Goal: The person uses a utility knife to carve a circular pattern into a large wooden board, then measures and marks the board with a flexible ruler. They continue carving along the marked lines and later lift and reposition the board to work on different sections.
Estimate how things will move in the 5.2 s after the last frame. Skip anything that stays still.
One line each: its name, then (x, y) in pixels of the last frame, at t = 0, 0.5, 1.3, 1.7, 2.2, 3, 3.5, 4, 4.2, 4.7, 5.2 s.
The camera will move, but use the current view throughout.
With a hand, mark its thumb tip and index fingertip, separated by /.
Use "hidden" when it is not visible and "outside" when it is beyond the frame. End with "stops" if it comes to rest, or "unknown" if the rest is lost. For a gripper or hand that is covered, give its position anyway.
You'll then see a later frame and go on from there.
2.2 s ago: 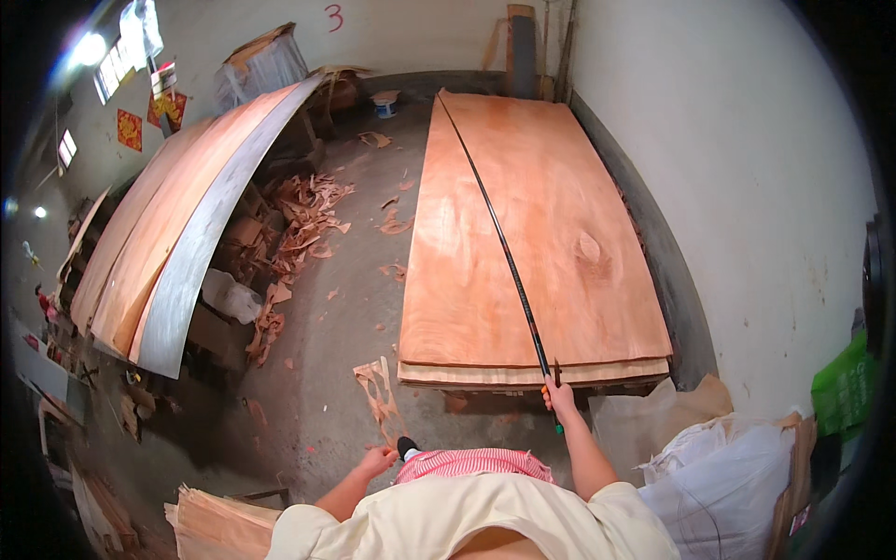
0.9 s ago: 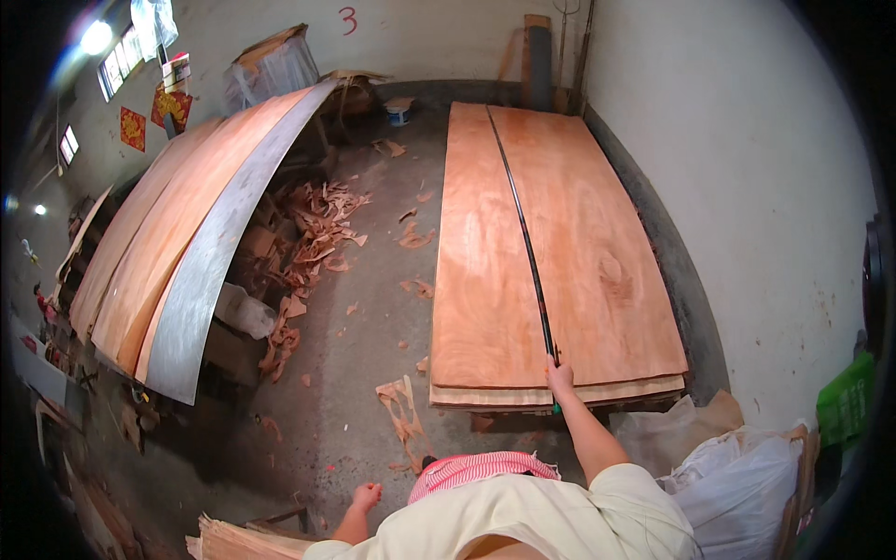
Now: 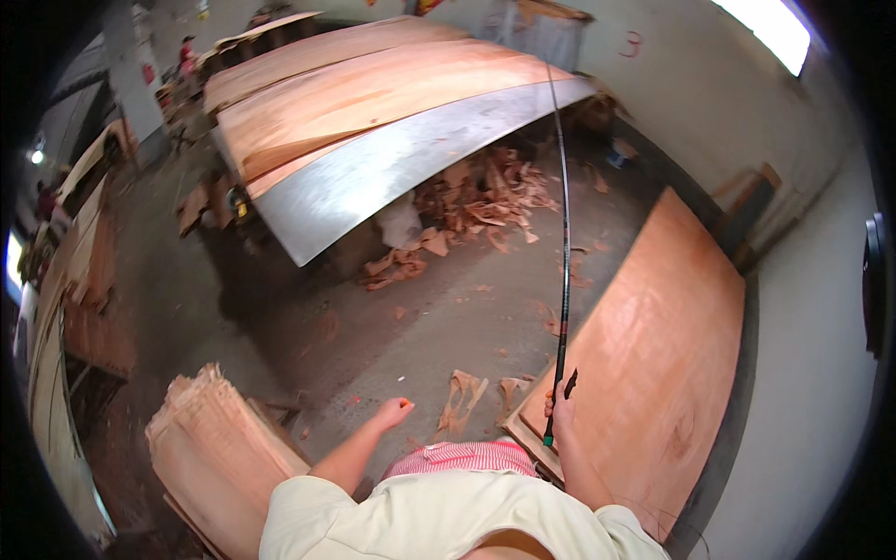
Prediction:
long black rod with green end cap: (567, 259) (423, 176) (244, 154) (224, 143) (269, 132) (217, 135) stops
black utility knife: (571, 384) (405, 293) (262, 217) (280, 209) (277, 194) (258, 147) (262, 168) (283, 218) (282, 222) (269, 202) (265, 135)
large wood veneer sheet with knot hole: (364, 101) (364, 101) (364, 101) (364, 101) (294, 119) (295, 89) (301, 98) (310, 106) (309, 110) (295, 117) (289, 115)
left hand: (414, 406)/(408, 408) (355, 345)/(358, 349) (195, 269)/(194, 267) (176, 239)/(176, 240) (180, 225)/(180, 226) (248, 145)/(260, 151) (257, 140)/(258, 145) (248, 132)/(251, 133) (242, 138)/(245, 139) (232, 137)/(230, 138) (239, 157)/(249, 149)
right hand: (562, 382)/(550, 396) (397, 293)/(388, 305) (255, 219)/(252, 222) (279, 204)/(274, 207) (271, 192)/(269, 200) (256, 146)/(252, 152) (260, 167)/(257, 174) (278, 215)/(280, 219) (278, 219)/(280, 223) (270, 196)/(270, 203) (264, 131)/(263, 139)

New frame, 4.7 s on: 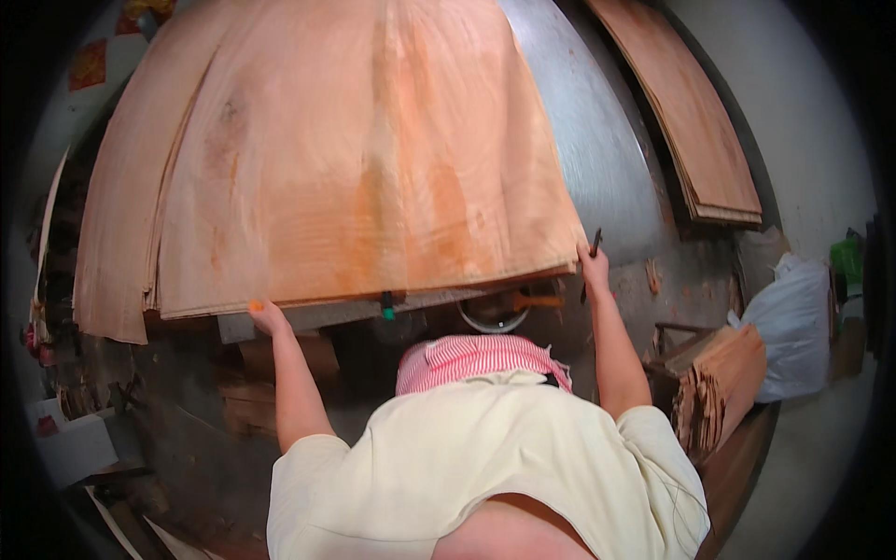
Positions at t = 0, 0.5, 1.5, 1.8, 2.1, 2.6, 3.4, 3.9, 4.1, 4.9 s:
long black rod with green end cap: (386, 304) (386, 304) (386, 304) (386, 304) (386, 304) (386, 304) (386, 304) (388, 301) (408, 303) (640, 332)
black utility knife: (595, 248) (561, 186) (558, 154) (551, 143) (539, 122) (527, 113) (575, 246) (537, 242) (427, 256) (644, 286)
large wood veneer sheet with knot hole: (329, 154) (312, 161) (312, 161) (312, 161) (312, 161) (312, 161) (312, 161) (312, 161) (312, 161) (376, 146)
left hand: (261, 296)/(253, 301) (479, 268)/(467, 241) (458, 226)/(455, 220) (449, 217)/(447, 212) (450, 215)/(435, 195) (450, 218)/(439, 198) (487, 275)/(480, 264) (395, 306)/(377, 303) (437, 299)/(432, 300) (276, 355)/(284, 345)
right hand: (580, 243)/(581, 250) (537, 183)/(537, 196) (533, 145)/(535, 164) (524, 134)/(527, 151) (511, 112)/(516, 133) (496, 107)/(501, 125) (558, 243)/(562, 243) (520, 243)/(517, 234) (417, 271)/(425, 268) (627, 284)/(628, 289)

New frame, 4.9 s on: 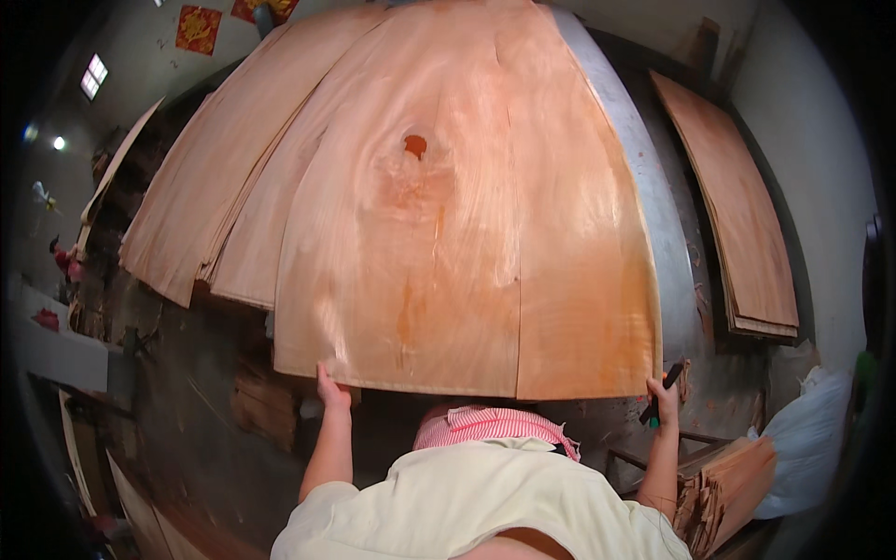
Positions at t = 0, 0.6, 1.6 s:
long black rod with green end cap: (654, 417) hidden (628, 382)
black utility knife: (668, 382) (700, 367) (640, 349)
large wood veneer sheet with knot hole: (462, 210) (530, 205) (527, 195)
left hand: (317, 362)/(327, 356) (397, 327)/(404, 327) (446, 321)/(453, 318)
right hand: (653, 378)/(653, 383) (686, 369)/(686, 374) (625, 350)/(625, 359)

